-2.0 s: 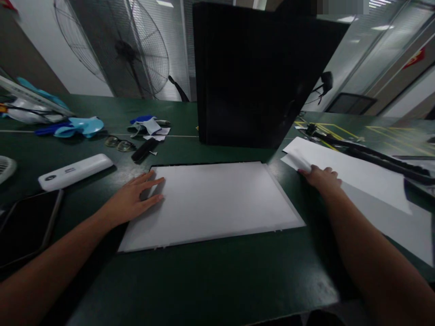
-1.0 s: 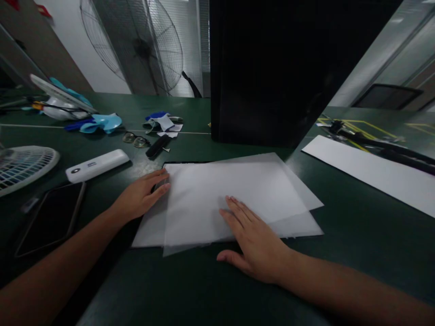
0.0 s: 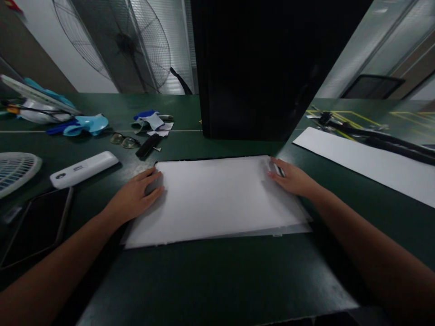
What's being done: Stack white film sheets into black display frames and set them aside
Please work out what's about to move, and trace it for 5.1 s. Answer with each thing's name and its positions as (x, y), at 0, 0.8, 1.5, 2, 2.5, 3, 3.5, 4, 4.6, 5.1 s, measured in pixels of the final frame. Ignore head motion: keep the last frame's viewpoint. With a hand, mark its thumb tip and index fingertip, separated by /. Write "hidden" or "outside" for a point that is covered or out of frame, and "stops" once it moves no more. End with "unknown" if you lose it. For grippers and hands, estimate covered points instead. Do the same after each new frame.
black display frame lined with film: (216, 199) (216, 199) (216, 199) (216, 199) (216, 199) (216, 199) hidden hidden hidden (225, 196)
opaque white sheet: (367, 165) (367, 165) (383, 176) (388, 196) (256, 192) (220, 195) (221, 196) (221, 199) (223, 200) (227, 192)
left hand: (164, 188)/(163, 174) (169, 191)/(162, 175) (166, 189)/(163, 175) (164, 187)/(165, 174) (162, 184)/(164, 173) (164, 188)/(162, 172) (159, 186)/(164, 174) (163, 187)/(164, 173) (155, 181)/(163, 172) (150, 181)/(159, 170)
right hand: (269, 173)/(271, 159) (258, 236)/(238, 200) (318, 163)/(339, 163) (309, 168)/(319, 166) (225, 232)/(221, 217) (224, 247)/(210, 215) (224, 240)/(207, 220) (224, 239)/(211, 215) (234, 251)/(217, 244) (243, 248)/(226, 239)

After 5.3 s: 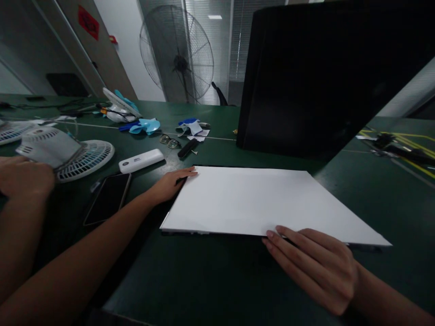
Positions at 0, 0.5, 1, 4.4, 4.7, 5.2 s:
black display frame lined with film: (262, 206) (271, 202) (269, 204) hidden hidden hidden
opaque white sheet: (262, 202) (270, 198) (269, 201) hidden hidden hidden
glossy black display frame: hidden hidden hidden outside outside (407, 214)
right hand: (286, 264)/(268, 250) (285, 238)/(277, 234) (286, 239)/(275, 233) outside outside unknown

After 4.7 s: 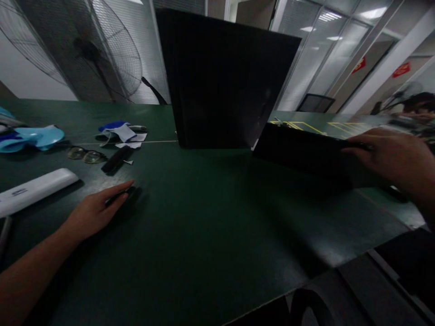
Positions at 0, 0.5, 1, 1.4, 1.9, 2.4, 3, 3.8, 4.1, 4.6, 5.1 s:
glossy black display frame: (313, 156) (284, 176) (231, 213) (184, 230) (189, 223) (189, 223) (193, 213) (193, 212) (188, 215) stops
frosted greyish film sheet: hidden hidden (295, 191) (295, 191) (295, 191) (295, 191) (295, 191) (295, 191) (295, 191) (295, 191) (307, 194)
left hand: (127, 195)/(129, 183) (125, 196)/(130, 182) (96, 181)/(121, 182) (104, 180)/(122, 185) (138, 209)/(132, 187) (139, 217)/(138, 190) (138, 200)/(130, 182) (140, 200)/(134, 181) (139, 200)/(134, 182) (145, 213)/(143, 188) (144, 205)/(140, 186)

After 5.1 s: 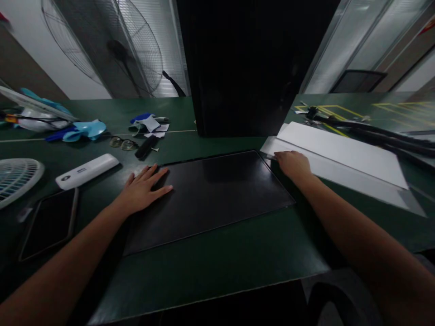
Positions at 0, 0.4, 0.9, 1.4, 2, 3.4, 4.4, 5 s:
frosted greyish film sheet: (336, 177) (333, 172) (241, 185) (211, 188) (208, 201) (206, 195) (206, 195) hidden
opaque white sheet: (343, 151) (343, 151) (343, 151) (343, 151) (343, 151) (337, 161) (212, 193) (204, 191)
left hand: (170, 186)/(165, 170) (170, 184)/(163, 168) (165, 182)/(162, 165) (159, 181)/(167, 174) (161, 182)/(163, 174) (159, 182)/(162, 174) (164, 182)/(158, 169) (160, 181)/(156, 170)
right hand: (277, 156)/(276, 155) (278, 156)/(278, 155) (216, 262)/(195, 232) (245, 176)/(244, 174) (280, 158)/(281, 154) (289, 158)/(289, 160) (242, 183)/(249, 182) (238, 186)/(240, 183)

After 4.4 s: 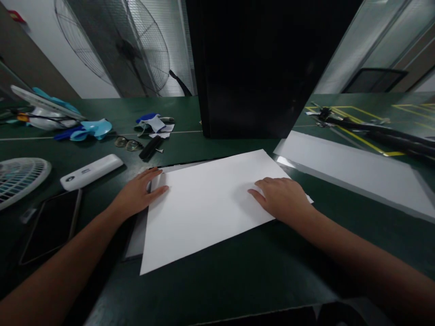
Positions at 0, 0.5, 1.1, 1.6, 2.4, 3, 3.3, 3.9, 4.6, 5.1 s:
translucent matte film sheet: (357, 169) (357, 169) (357, 169) (365, 187) (231, 191) (219, 200) (216, 202) (217, 197) stops
glossy translucent film sheet: (357, 177) (357, 177) (357, 177) (357, 177) (357, 177) (357, 177) (357, 177) (357, 177) (357, 177) (342, 177)
left hand: (168, 186)/(162, 172) (164, 184)/(161, 173) (165, 185)/(160, 170) (166, 186)/(162, 170) (167, 187)/(160, 173) (158, 184)/(158, 170) (163, 184)/(159, 173) (161, 182)/(158, 170) (164, 187)/(161, 172) (164, 188)/(161, 172)
right hand: (251, 190)/(257, 189) (246, 194)/(247, 190) (295, 162)/(305, 157) (300, 160)/(305, 158) (231, 227)/(221, 193) (236, 214)/(230, 191) (233, 230)/(228, 193) (230, 240)/(217, 209) (288, 160)/(299, 155) (291, 159)/(302, 157)

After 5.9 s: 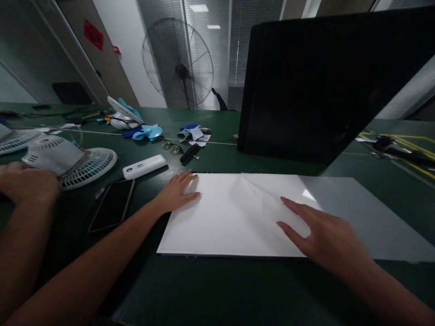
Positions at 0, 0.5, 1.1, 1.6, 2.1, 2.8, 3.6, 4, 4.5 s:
glossy translucent film sheet: (323, 216) (295, 211) (270, 224) (261, 216) (256, 214) stops
left hand: (201, 194)/(197, 177) (197, 186)/(197, 177) (202, 189)/(198, 173) (200, 188)/(195, 175) (191, 182)/(191, 174) (191, 182)/(190, 181) (195, 186)/(187, 172) (194, 186)/(189, 173) (191, 187)/(193, 170)
right hand: (282, 223)/(282, 198) (260, 262)/(249, 226) (252, 308)/(237, 248) (263, 262)/(249, 231) (259, 262)/(243, 230) (259, 265)/(244, 228) (259, 265)/(244, 231) stops

